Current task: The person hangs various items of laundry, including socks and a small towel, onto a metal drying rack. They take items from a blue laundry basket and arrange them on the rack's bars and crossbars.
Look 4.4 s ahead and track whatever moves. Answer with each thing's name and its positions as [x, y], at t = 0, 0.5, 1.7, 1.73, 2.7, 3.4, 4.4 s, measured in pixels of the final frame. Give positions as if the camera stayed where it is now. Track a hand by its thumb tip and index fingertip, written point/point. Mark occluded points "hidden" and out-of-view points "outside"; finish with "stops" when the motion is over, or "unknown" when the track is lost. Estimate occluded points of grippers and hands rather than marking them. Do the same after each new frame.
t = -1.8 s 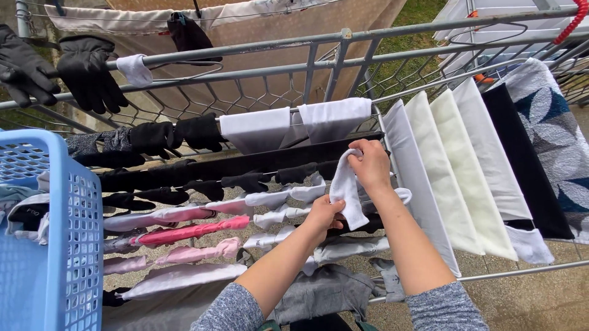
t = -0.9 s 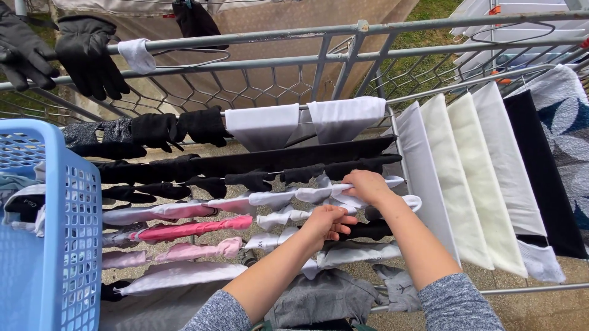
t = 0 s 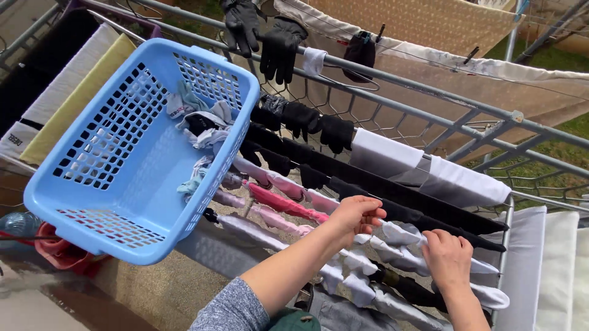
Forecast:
white sock: [451, 257] [409, 244] [370, 240] [370, 240] hidden hidden hidden
blue plastic laundry basket: [145, 152] [145, 152] [169, 153] [171, 149] [480, 269] [481, 273] [481, 265]
fuzzy light blue sock: [214, 147] [214, 147] [214, 147] [214, 147] [214, 147] [214, 147] [515, 262]
left hand: [376, 205]/[379, 206] [280, 194]/[282, 196] [82, 132]/[76, 115] [84, 131]/[80, 114] [380, 251]/[376, 226] [406, 255]/[394, 235] [386, 247]/[383, 232]
right hand: [426, 245]/[426, 235] [376, 243]/[376, 232] [190, 197]/[196, 188] [192, 197]/[199, 187] unknown

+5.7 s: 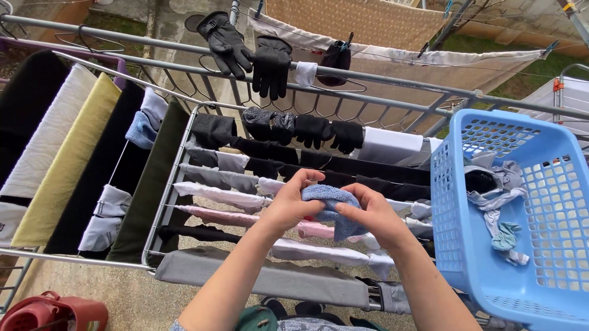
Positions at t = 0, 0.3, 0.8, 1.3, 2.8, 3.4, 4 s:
fuzzy light blue sock: [333, 202] [296, 196] [263, 207] [252, 203] [294, 225] [266, 222] [262, 229]
left hand: [324, 209]/[323, 182] [292, 182]/[290, 188] [258, 202]/[258, 199] [239, 182]/[241, 188] [268, 201]/[265, 209] [257, 189]/[260, 201] [214, 202]/[224, 210]
right hand: [335, 211]/[334, 194] [317, 207]/[321, 189] [291, 194]/[291, 192] [279, 199]/[274, 189] [289, 214]/[287, 210] [274, 218]/[275, 213] [303, 203]/[283, 199]

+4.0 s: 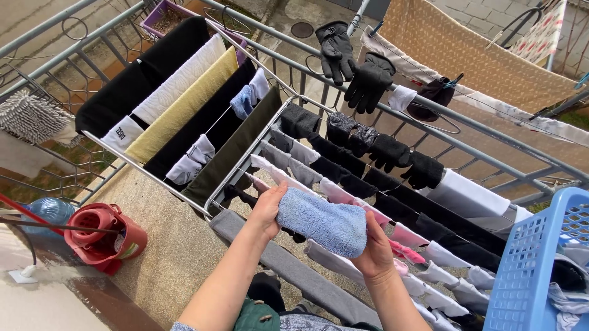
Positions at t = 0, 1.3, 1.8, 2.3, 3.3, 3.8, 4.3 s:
fuzzy light blue sock: [322, 222] [224, 110] [239, 122] [245, 116] [232, 115] stops
left hand: [285, 182]/[291, 193] [206, 92]/[209, 90] [239, 121]/[230, 118] [237, 126]/[230, 119] [203, 138]/[200, 137] [181, 182]/[175, 181] [179, 169]/[168, 169]
right hand: [369, 214]/[350, 203] [245, 120]/[252, 122] [244, 122]/[256, 124] [244, 137]/[246, 132] [243, 122]/[238, 111] [205, 146]/[200, 148] [226, 139]/[220, 128]

